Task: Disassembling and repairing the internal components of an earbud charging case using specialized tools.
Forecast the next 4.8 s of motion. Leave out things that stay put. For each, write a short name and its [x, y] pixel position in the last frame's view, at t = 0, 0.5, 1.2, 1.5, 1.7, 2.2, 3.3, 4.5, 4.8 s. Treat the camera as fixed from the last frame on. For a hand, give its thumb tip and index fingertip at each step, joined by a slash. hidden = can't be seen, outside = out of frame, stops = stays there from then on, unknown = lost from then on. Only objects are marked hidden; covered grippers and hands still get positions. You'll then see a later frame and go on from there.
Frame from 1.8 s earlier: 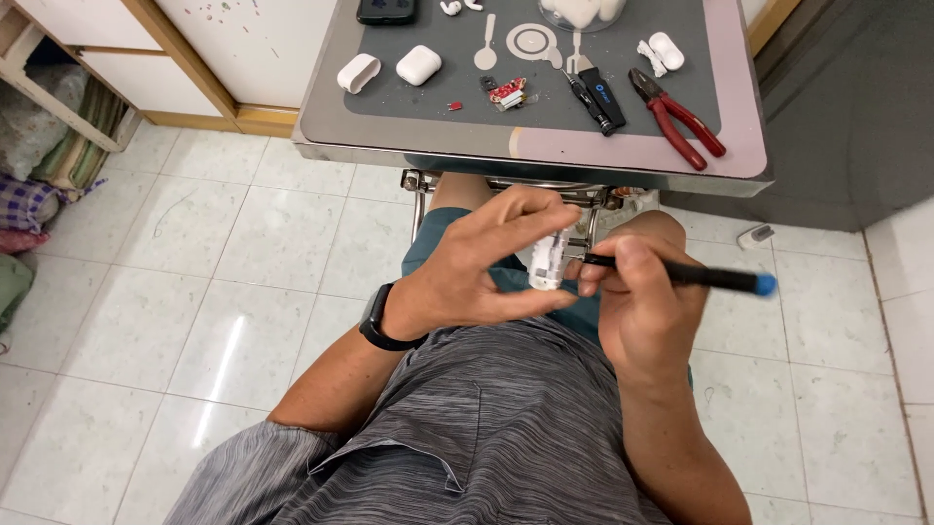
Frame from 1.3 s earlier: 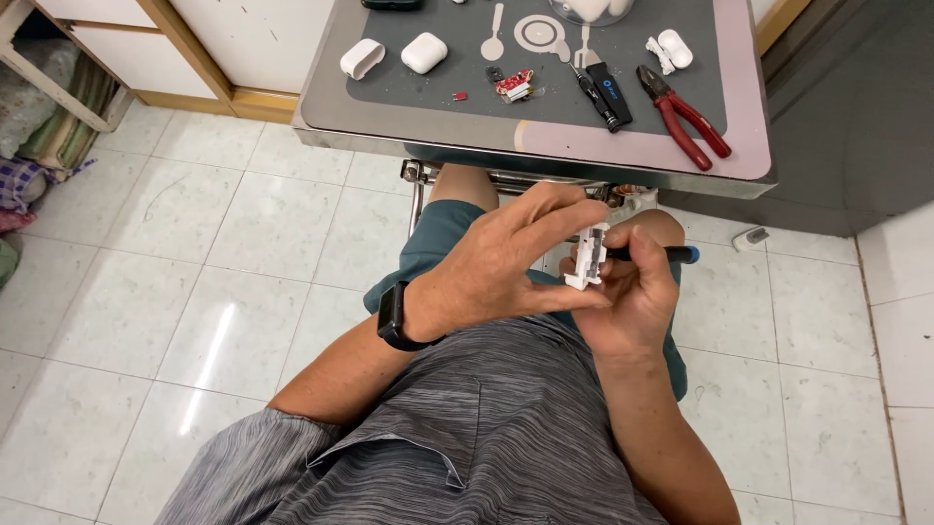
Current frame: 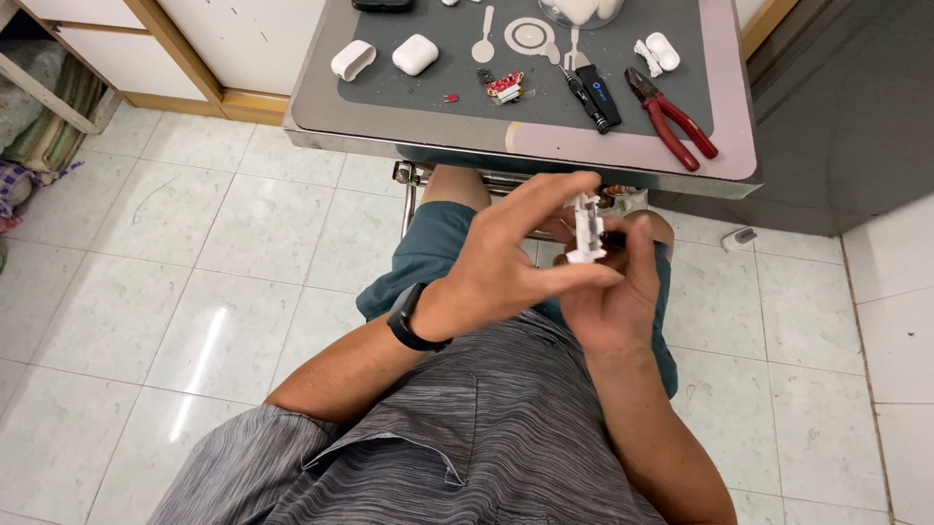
white plastic inner frame of earbud case: [587, 229] [560, 226] [596, 228] [611, 240] [617, 244] [644, 241] [632, 237] [631, 246] [632, 244]
black screwdriver with blue cap: [625, 242] [665, 280] hidden hidden hidden hidden [657, 231] stops
left hand: [613, 274]/[595, 169] [556, 266]/[582, 178] [630, 267]/[605, 171] [640, 266]/[628, 184] [644, 270]/[639, 185] [679, 285]/[672, 177] [667, 274]/[652, 173] [659, 281]/[654, 188] [658, 282]/[653, 188]
right hand: [649, 223]/[610, 220] [625, 260]/[624, 242] [632, 233]/[613, 224] [634, 233]/[609, 227] [642, 232]/[614, 224] [657, 236]/[628, 220] [655, 225]/[620, 208] [647, 214]/[623, 227] [662, 216]/[626, 211]

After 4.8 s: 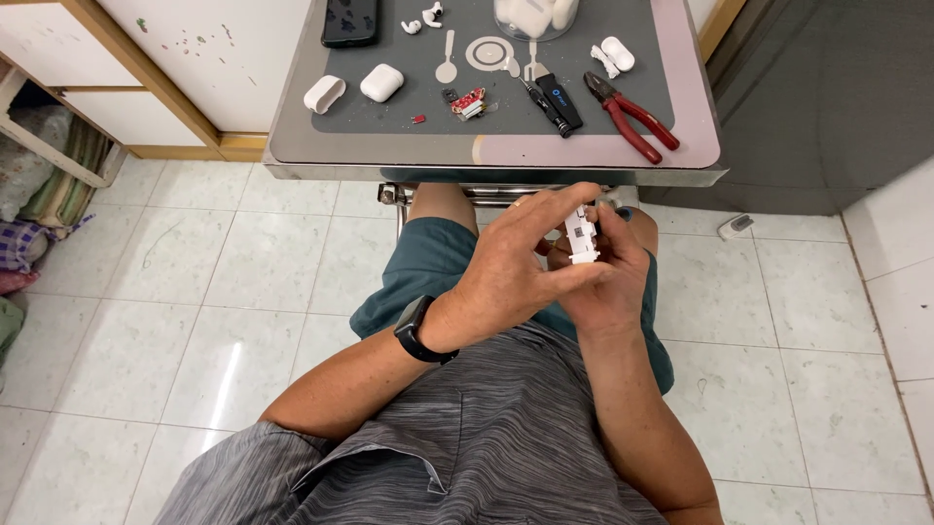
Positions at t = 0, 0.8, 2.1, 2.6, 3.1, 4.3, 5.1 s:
white plastic inner frame of earbud case: [581, 235] [567, 220] [526, 235] [534, 240] [523, 229] [527, 221] [553, 243]
black screwdriver with blue cap: [613, 214] hidden [609, 222] [607, 224] [651, 310] [623, 242] [593, 214]
left hand: [611, 269]/[592, 178] [604, 246]/[571, 164] [482, 195]/[568, 199] [493, 200]/[583, 201] [479, 193]/[565, 195] [528, 248]/[513, 163] [563, 255]/[553, 213]
right hand: [617, 206]/[583, 205] [594, 192]/[566, 201] [638, 196]/[586, 208] [635, 205]/[579, 216] [594, 272]/[582, 254] [587, 235]/[577, 222] [599, 219]/[577, 220]

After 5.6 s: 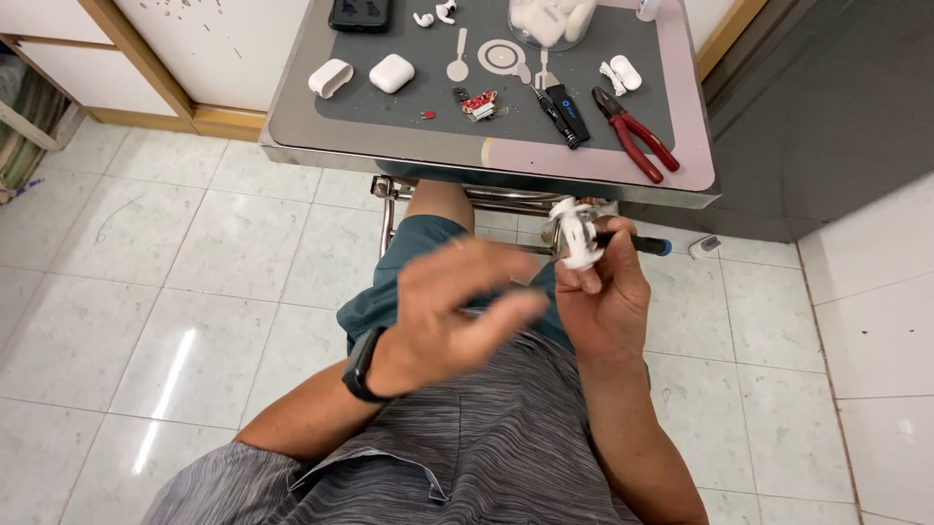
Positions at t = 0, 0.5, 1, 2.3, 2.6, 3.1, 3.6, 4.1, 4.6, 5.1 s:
white plastic inner frame of earbud case: [575, 233] [549, 236] [611, 210] [581, 227] [569, 236] [548, 227] [529, 219] [534, 237] stops
black screwdriver with blue cap: [630, 242] [617, 243] [693, 248] [671, 267] [660, 271] [634, 328] [558, 254] [579, 254] [664, 272] [642, 291]
left hand: [550, 298]/[542, 263] [555, 278]/[559, 206] [565, 284]/[573, 213] [558, 214]/[570, 177] [556, 208]/[566, 184] [541, 217]/[549, 210] [531, 222]/[534, 219] [516, 232]/[536, 209] [514, 242]/[528, 216] [507, 250]/[527, 224]
right hand: [622, 241]/[616, 229] [597, 240]/[602, 224] [665, 231]/[676, 225] [634, 258]/[645, 250] [621, 261]/[634, 253] [573, 280]/[598, 281] [521, 246]/[526, 233] [535, 254]/[537, 249] [631, 250]/[611, 227] [595, 259]/[585, 249]

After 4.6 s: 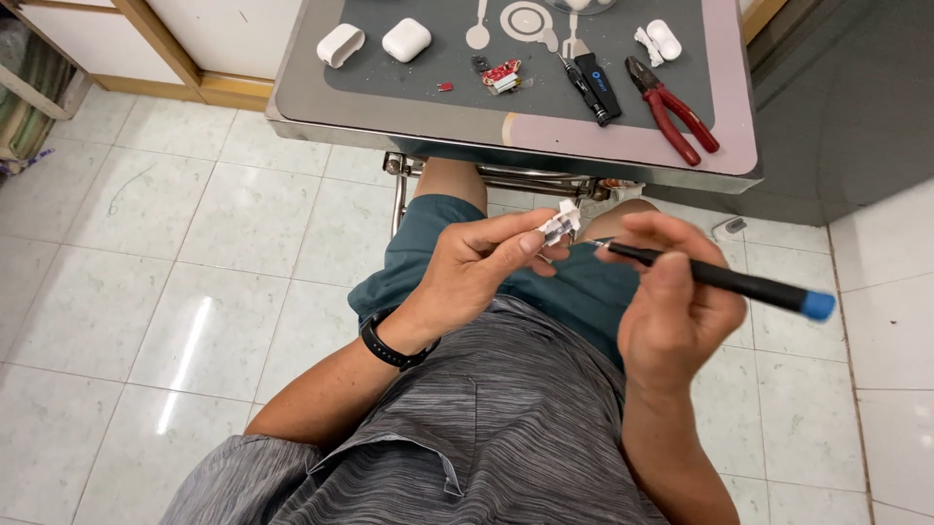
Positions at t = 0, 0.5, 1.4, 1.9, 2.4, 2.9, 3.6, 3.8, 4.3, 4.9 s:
white plastic inner frame of earbud case: [559, 226] [561, 231] [563, 238] [565, 234] [550, 245] [549, 238] [537, 246] [525, 241] stops
black screwdriver with blue cap: [709, 274] [683, 294] [689, 266] [672, 293] [663, 285] [653, 285] [654, 261] [631, 283] [639, 290] [635, 310]
left hand: [542, 235]/[558, 206] [533, 244]/[556, 214] [541, 235]/[563, 219] [540, 235]/[558, 209] [537, 233]/[561, 213] [541, 231]/[558, 206] [542, 232]/[570, 224] [531, 219]/[565, 227] [531, 215]/[571, 232] [525, 216]/[572, 235]
right hand: [673, 249]/[651, 221] [632, 257]/[620, 244] [648, 244]/[621, 254] [625, 253]/[609, 253] [612, 251]/[601, 250] [605, 247]/[594, 252] [607, 239]/[593, 240] [575, 260]/[570, 254] [590, 263]/[584, 254] [582, 268]/[576, 264]

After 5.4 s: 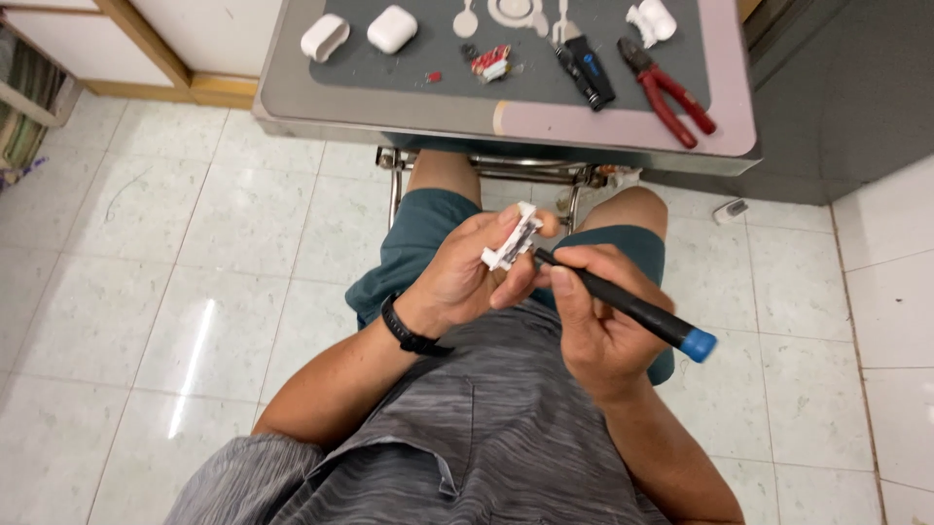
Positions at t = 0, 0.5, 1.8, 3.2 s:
white plastic inner frame of earbud case: [512, 238] [511, 226] [483, 220] [387, 84]
black screwdriver with blue cap: [620, 300] [622, 290] [666, 269] outside
left hand: [512, 209]/[561, 224] [512, 198]/[560, 213] [478, 190]/[525, 215] [382, 67]/[417, 73]
right hand: [570, 263]/[564, 259] [575, 255]/[567, 245] [605, 234]/[587, 248] [570, 22]/[561, 3]

